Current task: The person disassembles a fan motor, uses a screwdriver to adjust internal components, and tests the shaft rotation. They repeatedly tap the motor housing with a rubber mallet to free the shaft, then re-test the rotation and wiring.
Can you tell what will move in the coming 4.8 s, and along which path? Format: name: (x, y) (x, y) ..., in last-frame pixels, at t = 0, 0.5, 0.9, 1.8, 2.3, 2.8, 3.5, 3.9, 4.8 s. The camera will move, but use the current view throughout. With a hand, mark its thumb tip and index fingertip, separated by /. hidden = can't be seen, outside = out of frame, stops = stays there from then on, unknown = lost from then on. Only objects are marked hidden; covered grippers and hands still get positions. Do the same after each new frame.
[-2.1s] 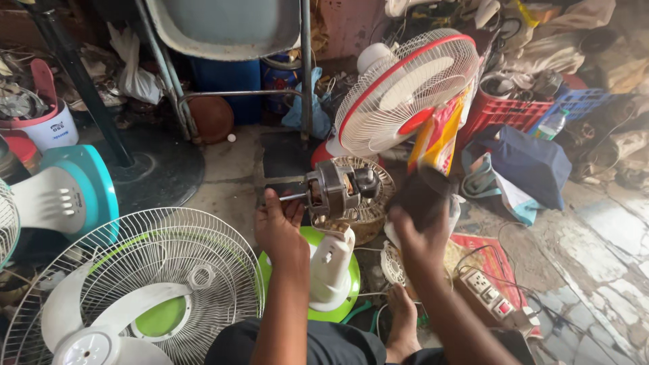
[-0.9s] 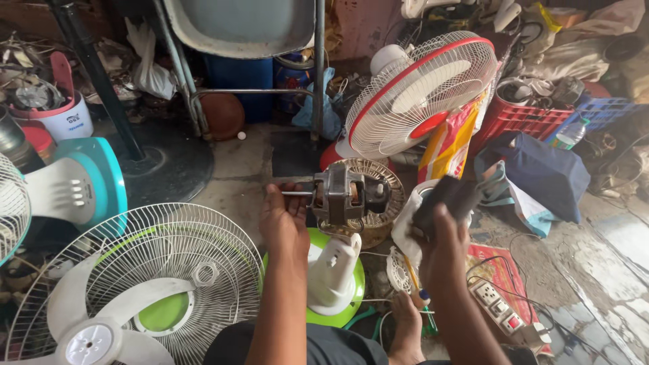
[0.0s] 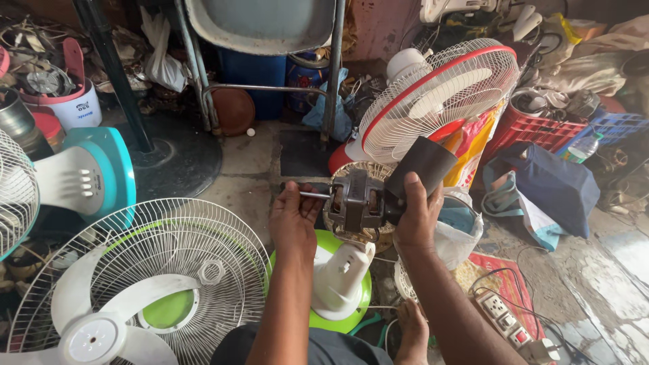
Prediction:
metal fan motor with shaft: (356, 202) (351, 200) (349, 198) (352, 198) (351, 198) (352, 198) (359, 194) (366, 196) (320, 211)
black cylindrical mallet head: (421, 172) (416, 171) (411, 166) (414, 163) (415, 164) (416, 164) (413, 115) (297, 113) (426, 190)
left hand: (290, 183)/(296, 184) (287, 179)/(295, 180) (286, 174)/(294, 178) (284, 177)/(293, 177) (287, 178)/(292, 181) (287, 181)/(297, 178) (294, 178)/(301, 171) (299, 181)/(304, 170) (351, 166)/(362, 180)
right hand: (415, 177)/(419, 164) (406, 176)/(422, 155) (401, 171)/(416, 157) (403, 168)/(417, 154) (404, 171)/(416, 158) (403, 168)/(416, 154) (396, 147)/(421, 104) (320, 147)/(292, 91) (447, 193)/(417, 193)

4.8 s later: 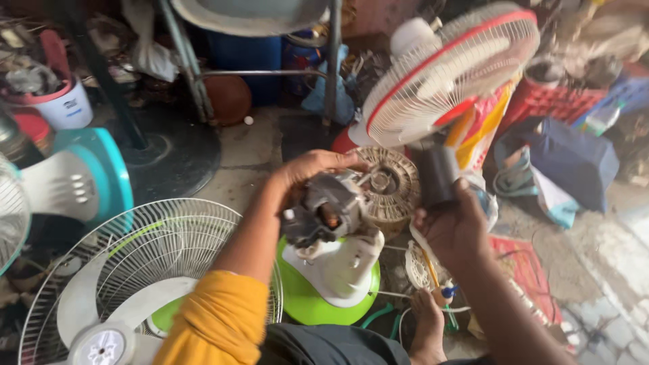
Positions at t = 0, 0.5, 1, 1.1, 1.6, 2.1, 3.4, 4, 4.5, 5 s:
metal fan motor with shaft: (327, 206) (305, 215) (301, 213) (300, 212) (301, 210) (322, 202) (348, 177) (363, 187) (359, 195) (352, 200)
black cylindrical mallet head: (438, 177) (413, 227) (428, 248) (432, 247) (427, 251) (402, 315) (407, 185) (506, 138) (411, 94) (418, 89)
left hand: (357, 156)/(369, 170) (342, 178)/(354, 178) (349, 177)/(335, 183) (343, 177)/(337, 184) (333, 169)/(323, 170) (296, 161)/(308, 159) (294, 201)/(290, 205) (285, 192)/(293, 175) (288, 184)/(298, 170) (290, 176)/(299, 164)
right hand: (461, 180)/(428, 180) (406, 246)/(421, 221) (420, 262)/(423, 247) (425, 261)/(422, 246) (422, 264)/(414, 255) (393, 319)/(411, 300) (386, 205)/(428, 145) (480, 151)/(496, 119) (411, 107)/(421, 75) (405, 126)/(395, 81)

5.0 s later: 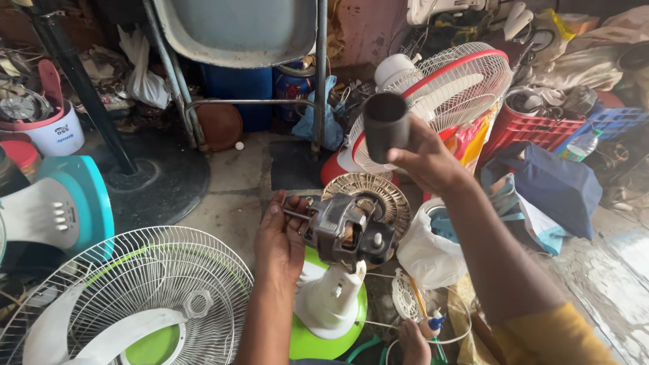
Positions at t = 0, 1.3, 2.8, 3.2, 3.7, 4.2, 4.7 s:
metal fan motor with shaft: (337, 227) (330, 231) (323, 219) (328, 221) (331, 228) (314, 213) (310, 214)
black cylindrical mallet head: (386, 127) (387, 329) (368, 361) stops
left hand: (274, 203)/(284, 191) (279, 201)/(291, 193) (259, 196)/(267, 194) (265, 200)/(271, 185) (260, 179)/(266, 202) (312, 186)/(300, 180) (307, 194)/(304, 183)
right hand: (382, 158)/(374, 114) (382, 316)/(396, 305) (349, 257)/(378, 210) (359, 252)/(383, 203) (344, 269)/(379, 225) (365, 256)/(372, 228) (368, 207)/(364, 228)

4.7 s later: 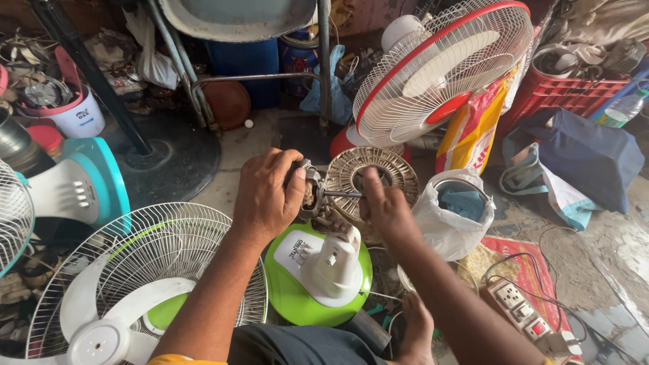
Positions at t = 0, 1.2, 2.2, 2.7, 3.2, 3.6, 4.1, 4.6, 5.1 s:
left hand: (301, 169)/(299, 159) (299, 174)/(310, 159) stops
right hand: (369, 182)/(366, 203) (363, 194)/(370, 205) (381, 184)/(383, 200) (373, 186)/(379, 195) (366, 199)/(370, 195) (377, 184)/(378, 209) (368, 192)/(369, 190) (369, 194)/(371, 190) (367, 186)/(375, 197)

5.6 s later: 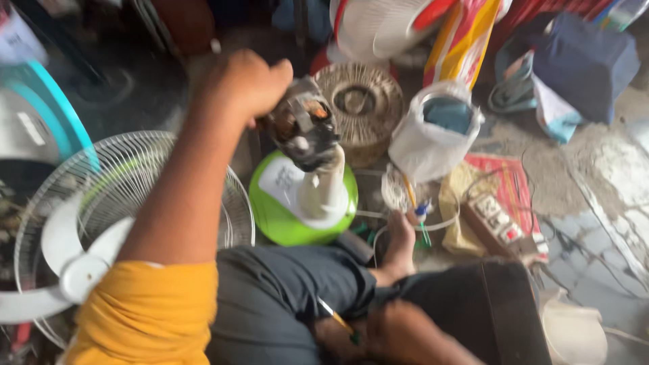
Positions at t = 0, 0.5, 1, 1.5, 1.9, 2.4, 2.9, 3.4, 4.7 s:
metal fan motor with shaft: (301, 120) (312, 118) (323, 114) (319, 117) (317, 117) (320, 116) (324, 117) (324, 118) (284, 134)
green-handled screwdriver with yellow shaft: (345, 325) (401, 243) (374, 148) (370, 137) (364, 134) (348, 122) (336, 118) (354, 147) (357, 169)
left hand: (285, 69)/(260, 101) (290, 70)/(305, 55) (301, 66)/(306, 82) (304, 70)/(314, 83) (305, 69)/(315, 80) (297, 77)/(317, 76) (301, 75)/(315, 72) (303, 77)/(323, 77) (307, 90)/(300, 101)
right hand: (361, 305)/(358, 307) (402, 242)/(400, 224) (397, 166)/(389, 132) (402, 163)/(396, 132) (399, 159)/(388, 130) (400, 155)/(374, 127) (400, 154)/(378, 132) (404, 162)/(394, 145) (355, 218)/(347, 179)

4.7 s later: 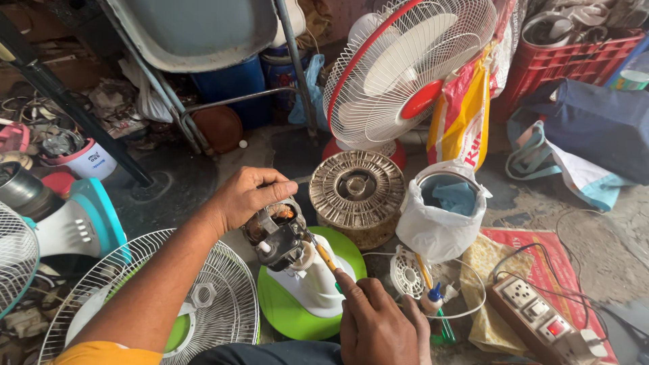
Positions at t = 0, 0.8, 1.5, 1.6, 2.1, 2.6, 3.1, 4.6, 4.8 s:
metal fan motor with shaft: (275, 227) (273, 229) (289, 225) (292, 225) (304, 217) (302, 214) (296, 198) (287, 180) (288, 184)
green-handled screwdriver with yellow shaft: (332, 266) (335, 268) (320, 233) (305, 232) (290, 235) (325, 234) outside hidden hidden
left hand: (293, 188)/(292, 195) (289, 187)/(290, 194) (301, 189)/(297, 192) (303, 189)/(298, 193) (307, 175)/(297, 186) (300, 174)/(292, 189) (240, 212)/(239, 205) (261, 203)/(257, 202) (246, 205)/(250, 203)
right hand: (348, 313)/(338, 269) (345, 310)/(336, 273) (375, 280)/(352, 239) (360, 265)/(345, 227) (361, 246)/(354, 219) (382, 233)/(378, 231) outside (363, 253)/(373, 245) (319, 161)/(330, 123)

